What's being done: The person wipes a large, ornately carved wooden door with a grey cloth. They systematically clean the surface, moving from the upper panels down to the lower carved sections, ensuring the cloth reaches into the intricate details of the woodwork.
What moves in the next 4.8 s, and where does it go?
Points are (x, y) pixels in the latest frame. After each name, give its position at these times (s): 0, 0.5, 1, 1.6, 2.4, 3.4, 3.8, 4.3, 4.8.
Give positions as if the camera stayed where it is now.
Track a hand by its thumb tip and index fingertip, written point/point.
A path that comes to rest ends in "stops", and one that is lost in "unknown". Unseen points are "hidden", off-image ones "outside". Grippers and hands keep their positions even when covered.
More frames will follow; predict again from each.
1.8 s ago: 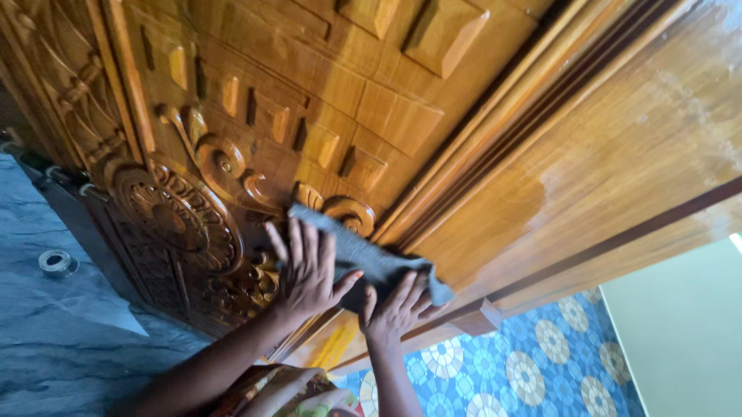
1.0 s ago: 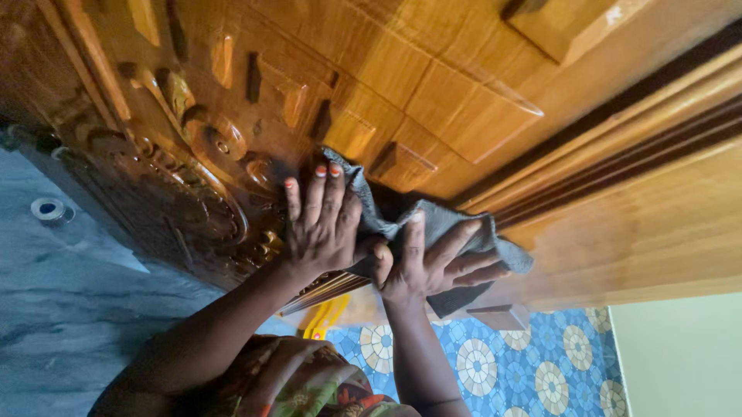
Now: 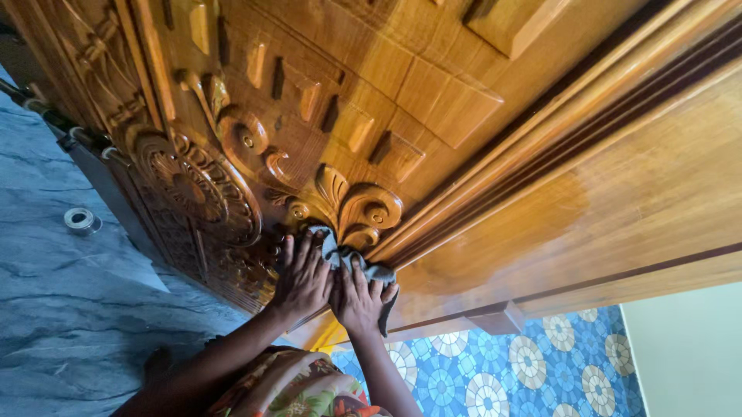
grey cloth: (350, 262) (378, 245) (346, 257) (312, 262) (340, 269) (360, 238) (348, 216) (347, 263) (466, 232)
left hand: (332, 271)/(323, 258) (355, 254)/(338, 224) (325, 283)/(311, 252) (294, 293)/(282, 263) (308, 279)/(306, 250) (305, 274)/(304, 243) (305, 272)/(303, 244) (305, 265)/(310, 243) (316, 261)/(326, 239)
right hand: (338, 280)/(346, 261) (363, 253)/(383, 232) (325, 258)/(323, 231) (291, 270)/(273, 241) (318, 274)/(324, 256) (331, 239)/(356, 218) (323, 218)/(341, 190) (339, 263)/(357, 252) (442, 221)/(525, 216)

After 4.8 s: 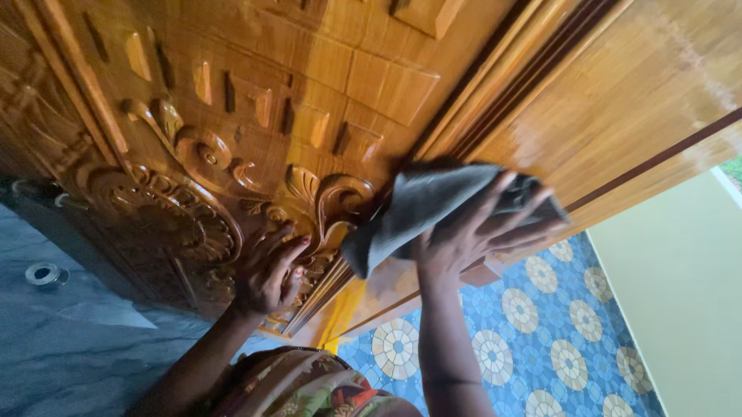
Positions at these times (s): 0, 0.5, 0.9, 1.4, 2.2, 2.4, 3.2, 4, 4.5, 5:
grey cloth: (446, 206) (412, 171) (323, 196) (359, 177) (328, 200) (335, 220) (344, 223) (322, 221) (291, 206) (279, 209)
left hand: (298, 264)/(304, 239) (331, 246)/(328, 217) (331, 252)/(323, 218) (324, 250)/(328, 224) (322, 250)/(323, 231) (319, 251)/(316, 228) (315, 255)/(312, 227) (316, 262)/(313, 238) (317, 265)/(313, 236) (313, 265)/(305, 229)
right hand: (420, 199)/(503, 180) (362, 166)/(429, 130) (316, 214)/(295, 176) (328, 186)/(346, 148) (332, 219)/(312, 183) (339, 241)/(324, 208) (344, 242)/(339, 221) (305, 227)/(318, 196) (279, 226)/(261, 199) (264, 228)/(244, 203)

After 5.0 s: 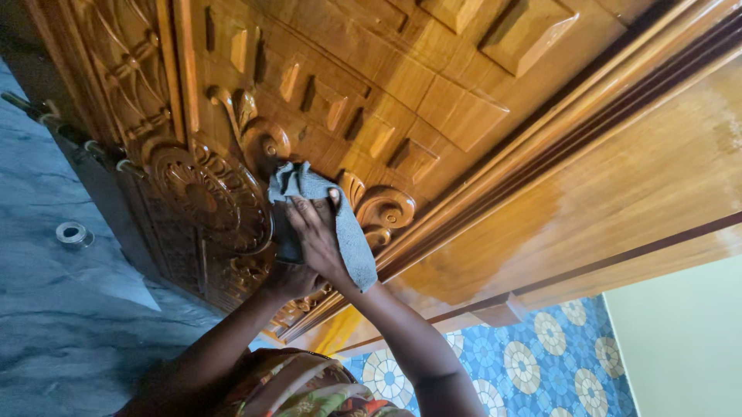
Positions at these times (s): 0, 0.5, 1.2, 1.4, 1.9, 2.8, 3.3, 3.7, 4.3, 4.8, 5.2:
grey cloth: (318, 214) (364, 248) (351, 260) (354, 260) (358, 267) (319, 273) (316, 260) (308, 265) (295, 265) (294, 261) (312, 257)
left hand: (334, 272)/(334, 237) (310, 269)/(318, 254) (328, 189)/(351, 175) (330, 189)/(354, 175) (331, 190)/(354, 179) (329, 199)/(351, 182) stops
right hand: (301, 229)/(289, 204) (343, 256)/(353, 240) (338, 259)/(363, 237) (343, 259)/(368, 237) (344, 272)/(374, 256) (314, 285)/(311, 255) (306, 273)/(307, 244) (295, 283)/(297, 259) (280, 282)/(265, 256) (296, 274)/(294, 250) (310, 270)/(321, 241)

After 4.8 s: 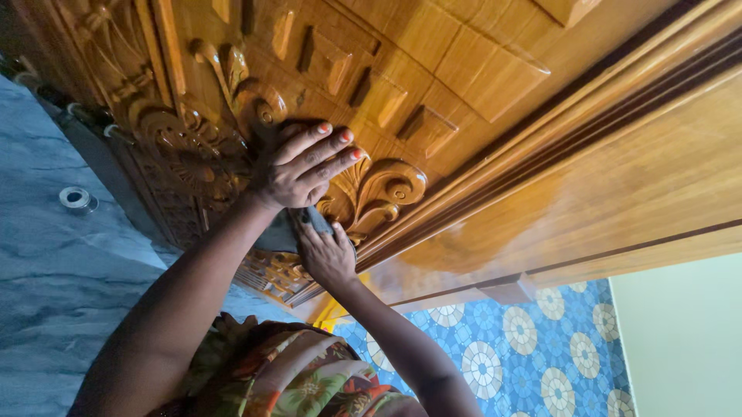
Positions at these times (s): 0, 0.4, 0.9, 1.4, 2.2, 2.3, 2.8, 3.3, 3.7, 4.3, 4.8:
grey cloth: (299, 232) (317, 229) (334, 250) (442, 230) (389, 230) (394, 232) (449, 230) (565, 165) (503, 216) (444, 240) (450, 240)
left hand: (331, 170)/(356, 151) (332, 168)/(355, 148) (327, 172)/(353, 150) (328, 212)/(330, 185) (381, 299)/(393, 269) (379, 287)/(384, 248) (427, 242)/(448, 218) (533, 159)/(585, 116) (474, 212)/(497, 194) (419, 227)/(425, 207) (432, 235)/(451, 216)
right hand: (302, 245)/(298, 221) (316, 242)/(326, 212) (337, 261)/(345, 232) (422, 228)/(496, 219) (395, 240)/(417, 215) (390, 247)/(419, 221) (464, 219)/(506, 215) (611, 155)/outside (524, 213)/(629, 220) (496, 244)/(517, 253) (418, 240)/(461, 230)

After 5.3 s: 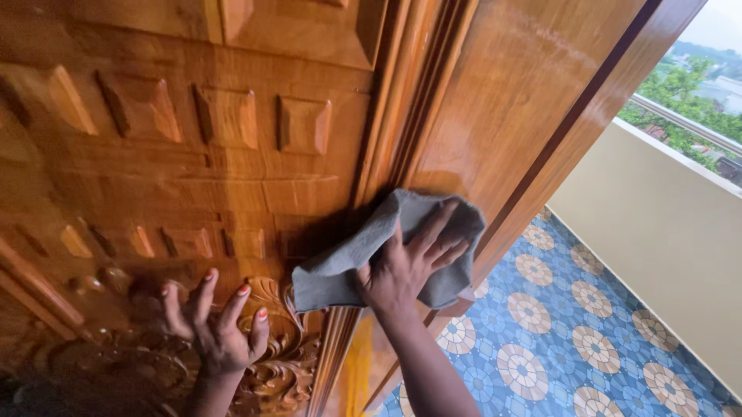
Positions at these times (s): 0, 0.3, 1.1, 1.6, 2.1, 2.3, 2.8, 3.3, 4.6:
grey cloth: (394, 253) (407, 157) (218, 155) (76, 128) (383, 162) (296, 146) (213, 125) (341, 142) (249, 148)
left hand: (259, 312)/(239, 288) (209, 275)/(182, 244) (230, 292)/(221, 260) (212, 294)/(209, 262) (110, 154)/(53, 78) (109, 159)/(77, 91) (81, 159)/(56, 98) (78, 162)/(45, 97) (34, 163)/outside
right hand: (353, 260)/(392, 201) (350, 155)/(414, 90) (163, 141)/(248, 77) (52, 129)/outside (344, 148)/(349, 113) (272, 147)/(259, 96) (190, 141)/(144, 79) (315, 162)/(306, 104) (223, 143)/(254, 77)

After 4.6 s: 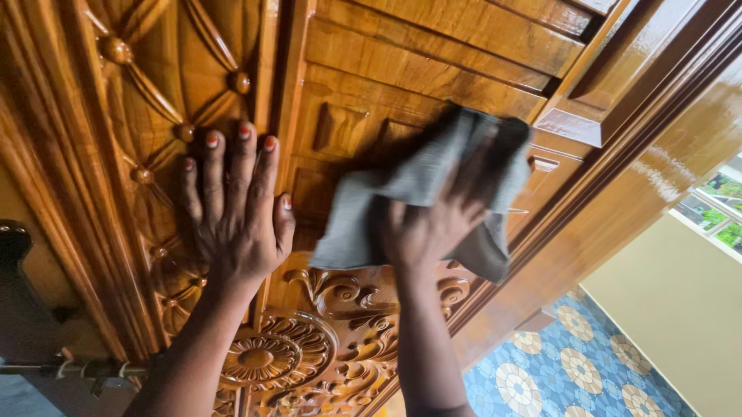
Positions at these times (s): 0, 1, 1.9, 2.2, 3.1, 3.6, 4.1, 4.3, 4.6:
grey cloth: (427, 197) (494, 256) (405, 239) (478, 251) (447, 250) (359, 270) (382, 279) (418, 278) (353, 269)
left hand: (280, 192)/(267, 139) (299, 226)/(263, 144) (292, 223)/(257, 146) (294, 222)/(257, 147) (298, 219)/(279, 154) (301, 225)/(278, 156) (295, 229)/(275, 160) (296, 232)/(271, 161) (290, 232)/(269, 160)
right hand: (398, 188)/(452, 145) (479, 216)/(500, 199) (399, 217)/(417, 192) (454, 230)/(498, 211) (439, 238)/(480, 218) (317, 272)/(339, 247) (364, 270)/(381, 253) (399, 274)/(422, 255) (296, 273)/(320, 239)

